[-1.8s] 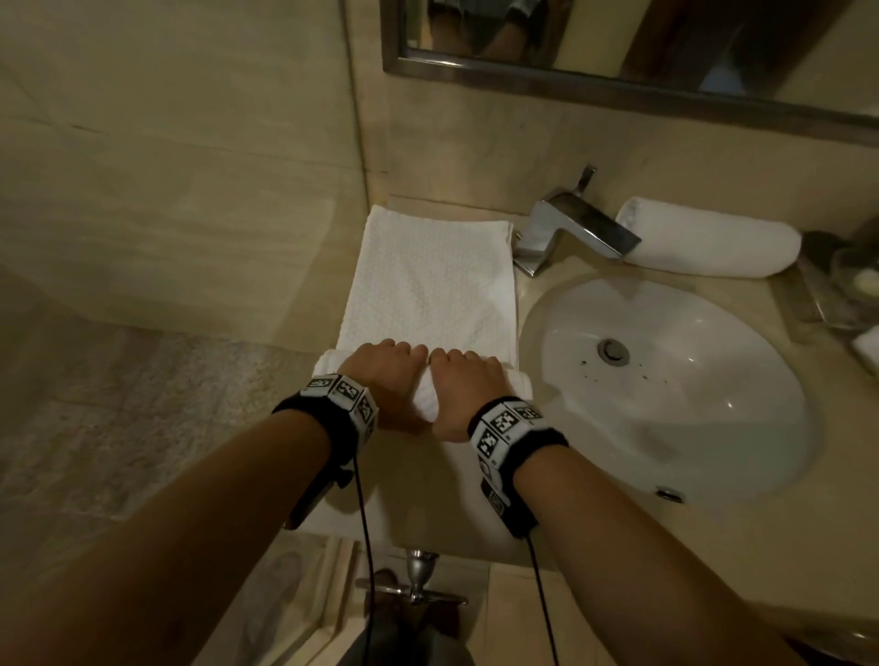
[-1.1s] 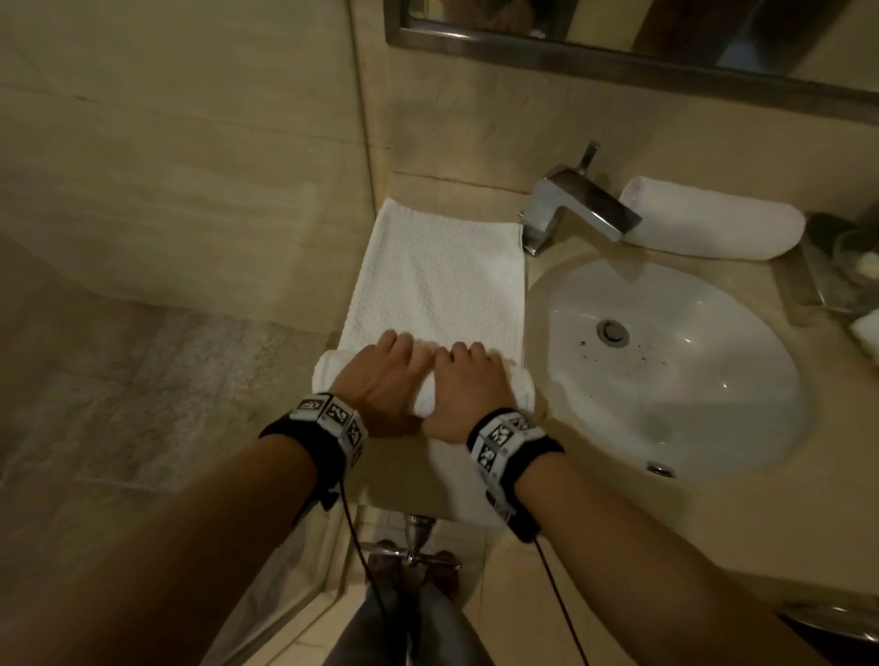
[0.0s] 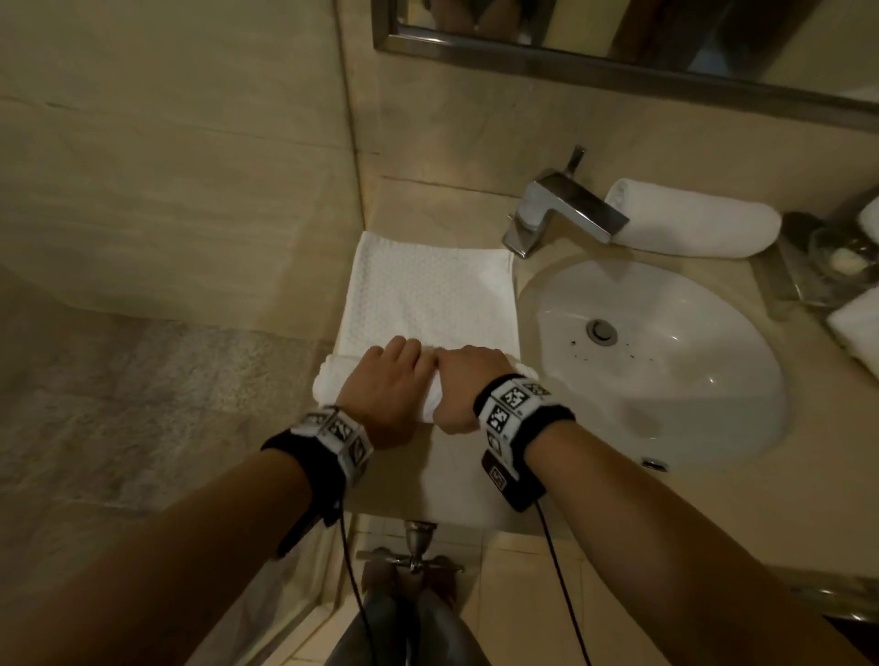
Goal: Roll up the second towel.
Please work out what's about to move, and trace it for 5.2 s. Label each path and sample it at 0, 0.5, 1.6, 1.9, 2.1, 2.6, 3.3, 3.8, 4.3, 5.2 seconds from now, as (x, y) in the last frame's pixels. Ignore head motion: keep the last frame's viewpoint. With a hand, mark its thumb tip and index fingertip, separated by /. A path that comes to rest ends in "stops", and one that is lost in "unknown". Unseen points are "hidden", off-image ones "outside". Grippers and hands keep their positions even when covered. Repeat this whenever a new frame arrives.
white hand towel: (427, 336) (426, 344) (433, 369) (434, 378) (434, 370) (432, 380) (428, 385) (429, 386) (430, 373) (430, 346)
left hand: (421, 414)/(425, 363) (426, 421)/(421, 370) (439, 440)/(435, 382) (434, 451)/(431, 380) (437, 436)/(438, 370) (436, 445)/(435, 376) (449, 431)/(435, 366) (441, 425)/(432, 354) (435, 412)/(434, 346) (358, 302)/(332, 350)
right hand: (439, 409)/(439, 374) (435, 412)/(439, 362) (435, 439)/(443, 385) (442, 454)/(442, 379) (429, 435)/(441, 382) (445, 445)/(441, 375) (457, 427)/(448, 379) (454, 420)/(447, 366) (449, 408)/(445, 353) (486, 298)/(513, 341)

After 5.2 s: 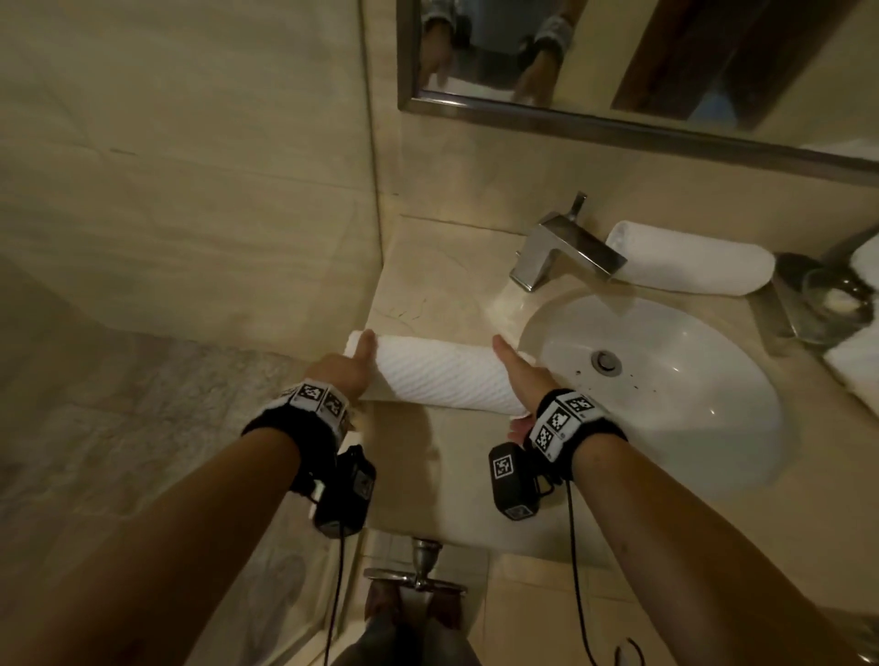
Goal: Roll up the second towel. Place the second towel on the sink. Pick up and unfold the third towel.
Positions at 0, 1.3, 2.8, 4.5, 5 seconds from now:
white hand towel: (439, 372) (873, 428) outside stops
large white textured towel: (862, 343) (862, 343) outside (851, 210) (573, 352)
left hand: (376, 330)/(349, 374) (827, 377)/(805, 392) outside/(871, 303) outside (615, 334)/(614, 335)
right hand: (492, 330)/(518, 369) outside outside outside (713, 374)/(707, 399)

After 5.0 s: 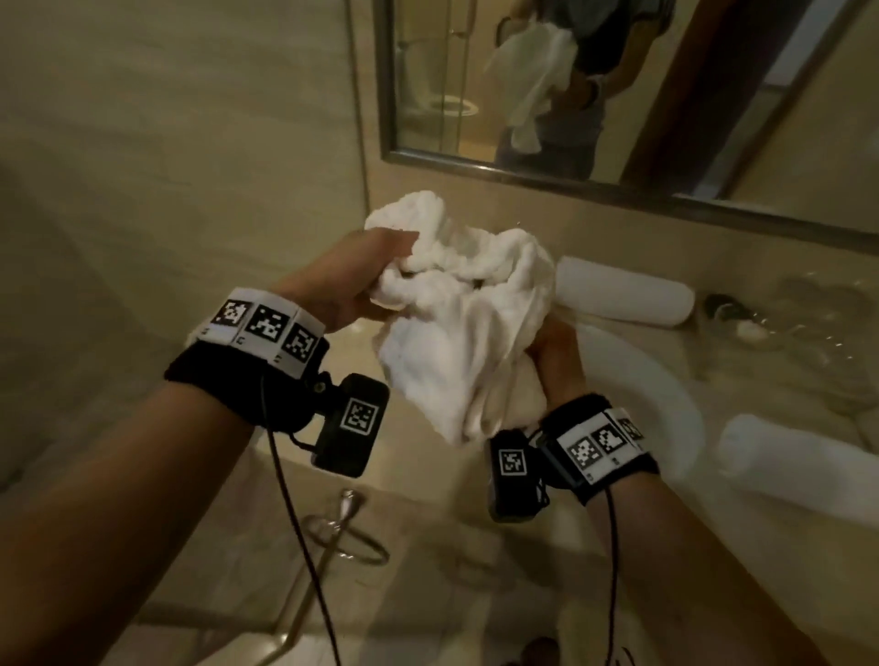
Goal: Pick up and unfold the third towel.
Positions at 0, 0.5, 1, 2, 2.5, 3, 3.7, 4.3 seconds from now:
large white textured towel: (463, 316) (272, 503) (179, 554) (85, 562) (120, 528) (145, 551) (210, 519) (156, 530)
left hand: (426, 253)/(432, 258) (285, 428)/(300, 402) (232, 461)/(270, 414) (190, 333)/(212, 347) (190, 337)/(199, 340) (219, 442)/(233, 349) (220, 362)/(237, 350) (219, 378)/(259, 344)
right hand: (514, 301)/(497, 309) (351, 478)/(360, 424) (262, 491)/(271, 461) (231, 418)/(256, 438) (224, 425)/(243, 414) (249, 402)/(250, 436) (328, 453)/(355, 444) (254, 363)/(258, 330)

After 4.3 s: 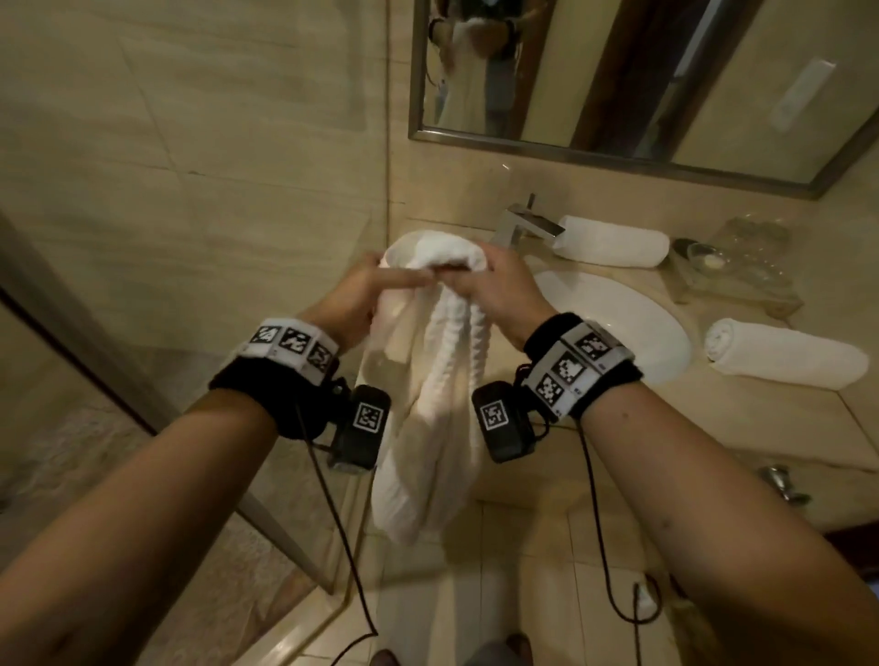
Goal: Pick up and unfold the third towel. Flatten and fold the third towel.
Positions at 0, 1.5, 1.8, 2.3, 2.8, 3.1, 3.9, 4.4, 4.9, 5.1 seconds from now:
large white textured towel: (429, 384) (426, 382) (436, 363) (427, 376) (432, 367) (435, 380) (427, 383) (426, 365) (425, 376) (421, 385)
left hand: (435, 284)/(430, 268) (340, 236)/(337, 231) (361, 208)/(363, 199) (384, 220)/(382, 216) (384, 170)/(381, 166) (398, 222)/(394, 222) (401, 227)/(395, 233) (418, 223)/(400, 210) (452, 254)/(435, 231) (465, 276)/(463, 260)
right hand: (443, 278)/(436, 255) (500, 293)/(512, 292) (524, 278)/(527, 278) (509, 258)/(508, 269) (496, 217)/(500, 216) (479, 238)/(484, 235) (469, 246)/(475, 240) (466, 241)/(483, 214) (456, 255)/(459, 239) (477, 270)/(471, 251)

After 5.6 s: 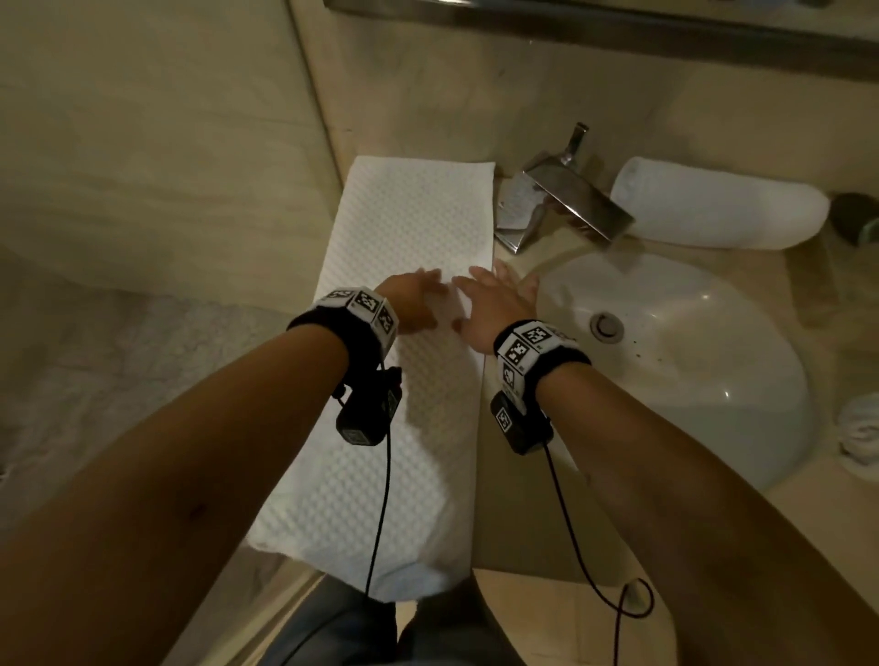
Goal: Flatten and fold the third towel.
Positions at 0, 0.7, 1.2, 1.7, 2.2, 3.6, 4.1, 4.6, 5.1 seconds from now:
large white textured towel: (408, 378) (408, 378) (400, 368) (396, 367) (391, 365) hidden (398, 377) (429, 354) (420, 369)
left hand: (432, 320)/(439, 273) (417, 249)/(425, 236) (364, 175)/(363, 161) (366, 166)/(378, 151) (348, 187)/(349, 171) unknown
right hand: (453, 316)/(455, 274) (416, 221)/(425, 191) (379, 209)/(373, 168) (396, 209)/(373, 164) (402, 207)/(405, 153) unknown

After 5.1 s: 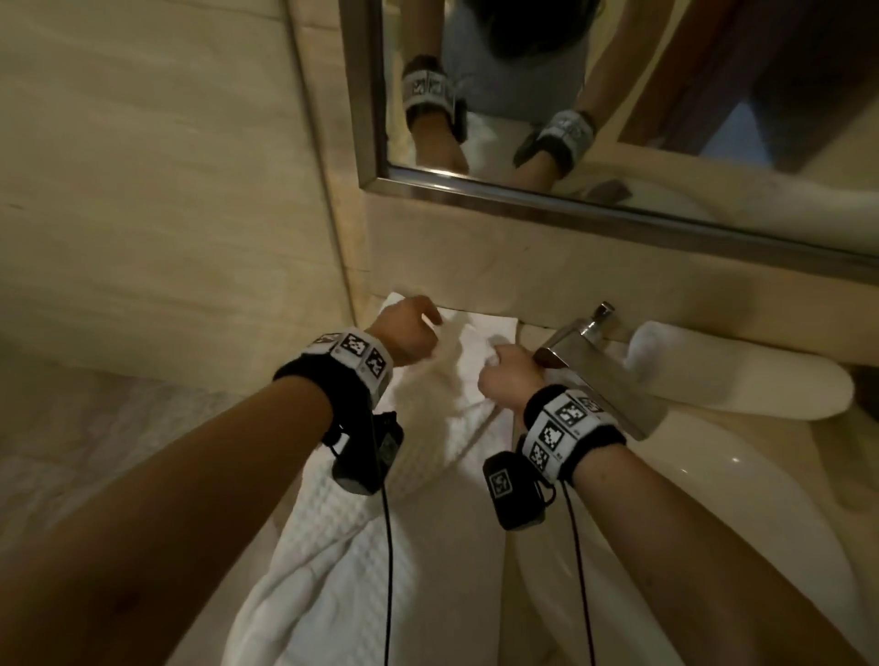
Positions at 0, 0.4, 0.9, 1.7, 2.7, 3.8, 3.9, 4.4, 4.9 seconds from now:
large white textured towel: (419, 501) (406, 488) (407, 476) (408, 459) (410, 468) (390, 546) (394, 551) (382, 573) (374, 602)
left hand: (429, 343)/(441, 324) (405, 316)/(405, 302) (389, 324)/(387, 294) (370, 299)/(354, 295) (389, 305)/(366, 281) (348, 491)/(327, 459) (353, 498)/(329, 464) (293, 650)/(276, 619) outside
right hand: (488, 377)/(479, 365) (495, 350)/(482, 329) (494, 348)/(498, 343) (495, 322)/(496, 332) (494, 329)/(511, 314) (417, 435)/(398, 407) (419, 438)/(398, 405) (412, 444)/(403, 402) (408, 464)/(429, 405)

